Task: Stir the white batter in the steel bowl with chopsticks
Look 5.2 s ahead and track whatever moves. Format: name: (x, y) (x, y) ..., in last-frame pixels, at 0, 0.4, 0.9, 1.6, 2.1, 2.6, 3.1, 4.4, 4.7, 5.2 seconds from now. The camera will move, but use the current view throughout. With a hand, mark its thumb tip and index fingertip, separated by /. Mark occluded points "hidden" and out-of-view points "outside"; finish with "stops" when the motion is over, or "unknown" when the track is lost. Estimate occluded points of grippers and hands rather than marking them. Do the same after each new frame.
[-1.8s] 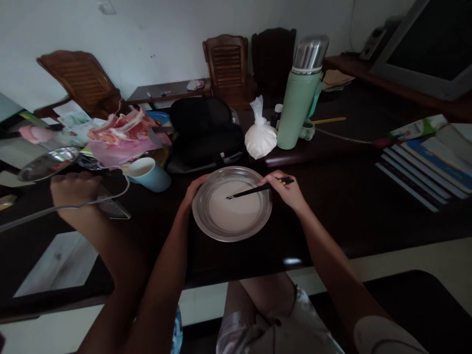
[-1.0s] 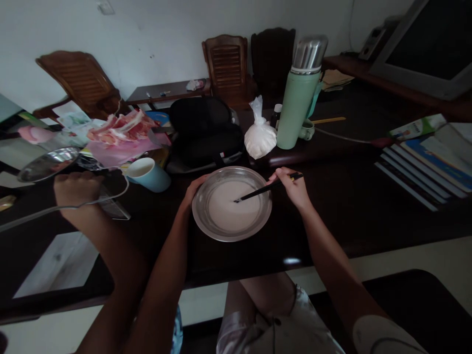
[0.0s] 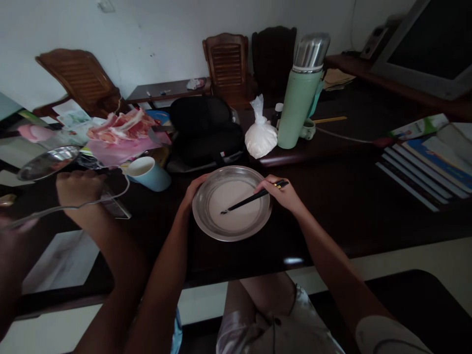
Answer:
pair of black chopsticks: (256, 197) (269, 189) (261, 188) (264, 186) (255, 195) (260, 198) (268, 192) (267, 194) (259, 192) (256, 198)
right hand: (262, 181)/(257, 191) (276, 170)/(269, 181) (268, 176)/(262, 184) (271, 173)/(265, 182) (263, 181)/(256, 190) (266, 178)/(261, 189) (274, 172)/(269, 183) (275, 172)/(267, 180) (266, 178)/(260, 182) (263, 183)/(257, 188)

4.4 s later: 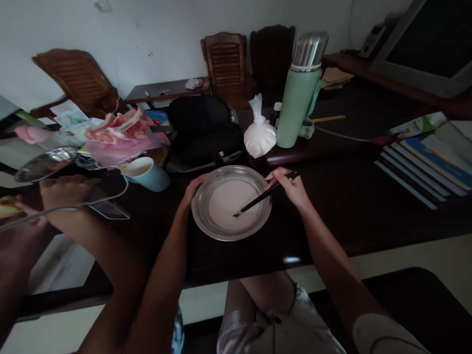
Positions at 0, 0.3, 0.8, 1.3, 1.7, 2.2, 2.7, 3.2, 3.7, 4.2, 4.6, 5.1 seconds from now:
pair of black chopsticks: (266, 194) (258, 192) (255, 198) (266, 196) (263, 187) (256, 195) (260, 197) (267, 191) (262, 187) (257, 192) (267, 191) (263, 186)
right hand: (274, 171)/(266, 180) (265, 178)/(259, 182) (262, 182)/(257, 187) (271, 173)/(265, 186) (269, 173)/(264, 182) (263, 180)/(257, 189) (267, 176)/(261, 186) (276, 169)/(266, 175) (269, 174)/(263, 180) (265, 178)/(259, 186) (275, 169)/(268, 181) (271, 172)/(265, 180)

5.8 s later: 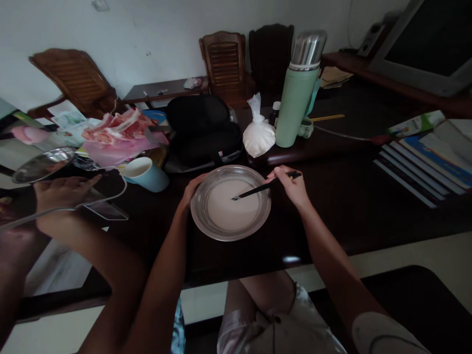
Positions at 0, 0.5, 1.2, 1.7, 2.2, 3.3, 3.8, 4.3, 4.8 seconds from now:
pair of black chopsticks: (267, 186) (260, 187) (267, 183) (254, 194) (268, 194) (266, 184) (256, 194) (264, 196) (274, 184)
right hand: (274, 169)/(267, 179) (268, 174)/(262, 182) (275, 168)/(268, 176) (263, 180)/(257, 187) (275, 168)/(268, 182) (274, 169)/(268, 178) (263, 179)/(257, 187) (271, 172)/(265, 184) (285, 163)/(276, 175)

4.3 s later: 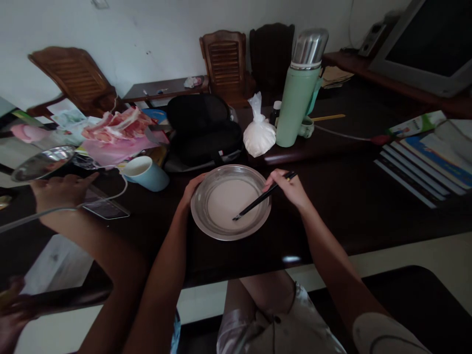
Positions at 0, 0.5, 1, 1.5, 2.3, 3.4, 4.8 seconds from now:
pair of black chopsticks: (265, 196) (275, 184) (264, 183) (255, 195) (258, 189) (271, 193) (267, 194)
right hand: (272, 172)/(265, 184) (285, 162)/(276, 174) (271, 172)/(265, 179) (263, 180)/(257, 188) (265, 179)/(259, 185) (277, 169)/(269, 182) (274, 170)/(267, 183)

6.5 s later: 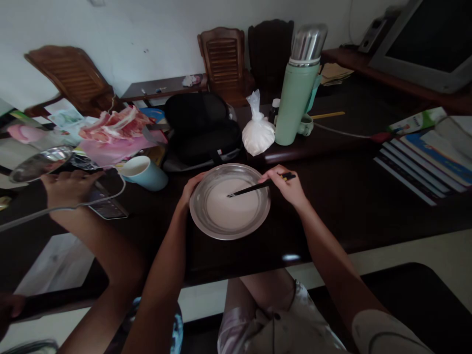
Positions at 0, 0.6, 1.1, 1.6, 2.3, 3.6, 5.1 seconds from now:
pair of black chopsticks: (262, 185) (257, 188) (259, 195) (274, 187) (271, 190) (273, 187) (257, 194)
right hand: (269, 172)/(263, 179) (264, 177)/(257, 185) (265, 175)/(260, 186) (282, 163)/(274, 176) (278, 166)/(270, 180) (281, 163)/(273, 177) (265, 176)/(259, 187)

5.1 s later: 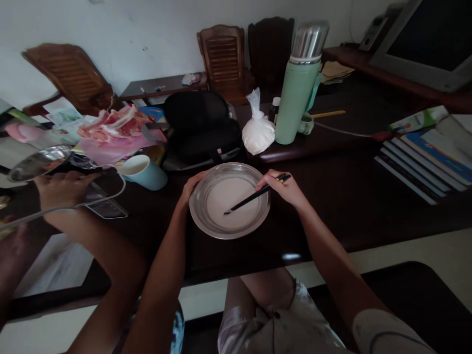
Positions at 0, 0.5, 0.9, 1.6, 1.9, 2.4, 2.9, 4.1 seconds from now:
pair of black chopsticks: (257, 194) (271, 189) (267, 179) (265, 181) (268, 193) (273, 178) (258, 186) (260, 195)
right hand: (265, 176)/(259, 186) (279, 164)/(271, 177) (274, 167)/(267, 176) (274, 167)/(267, 176) (274, 167)/(268, 181) (280, 163)/(273, 173) (265, 175)/(258, 183) (267, 174)/(261, 185)

